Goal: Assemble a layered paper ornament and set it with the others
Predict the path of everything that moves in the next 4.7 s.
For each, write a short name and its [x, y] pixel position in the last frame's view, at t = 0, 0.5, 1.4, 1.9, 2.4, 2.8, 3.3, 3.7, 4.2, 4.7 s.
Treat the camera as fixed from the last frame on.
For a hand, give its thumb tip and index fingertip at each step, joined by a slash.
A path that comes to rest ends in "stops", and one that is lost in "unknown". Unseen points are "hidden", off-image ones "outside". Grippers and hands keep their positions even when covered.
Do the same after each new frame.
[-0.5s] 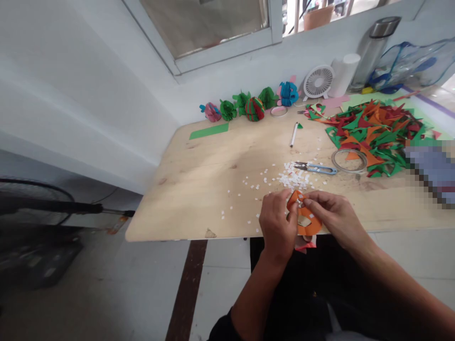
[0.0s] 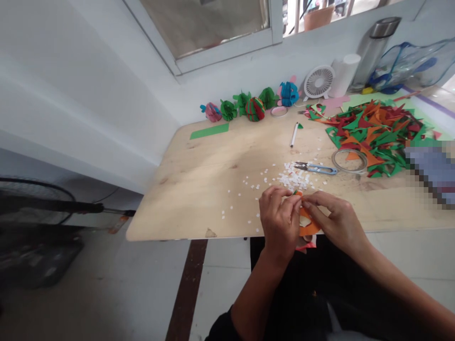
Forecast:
orange layered paper ornament: [306, 217] [306, 220] [301, 214] [295, 205] [296, 201] [296, 201] [295, 199] [292, 209] [291, 207] [287, 201]
left hand: [298, 200]/[302, 200] [294, 201]/[301, 203] [295, 200]/[292, 190] [290, 199]/[283, 186] [297, 204]/[290, 190] [297, 204]/[289, 192] [295, 203]/[291, 190] [286, 198]/[280, 189] [284, 193]/[279, 186] [298, 201]/[296, 196]
right hand: [304, 204]/[299, 208] [306, 205]/[301, 211] [303, 203]/[300, 209] [308, 200]/[305, 201] [301, 202]/[301, 210] [301, 203]/[300, 210] [300, 201]/[298, 208] [309, 188]/[308, 194] [298, 207]/[294, 211] [298, 203]/[295, 209]

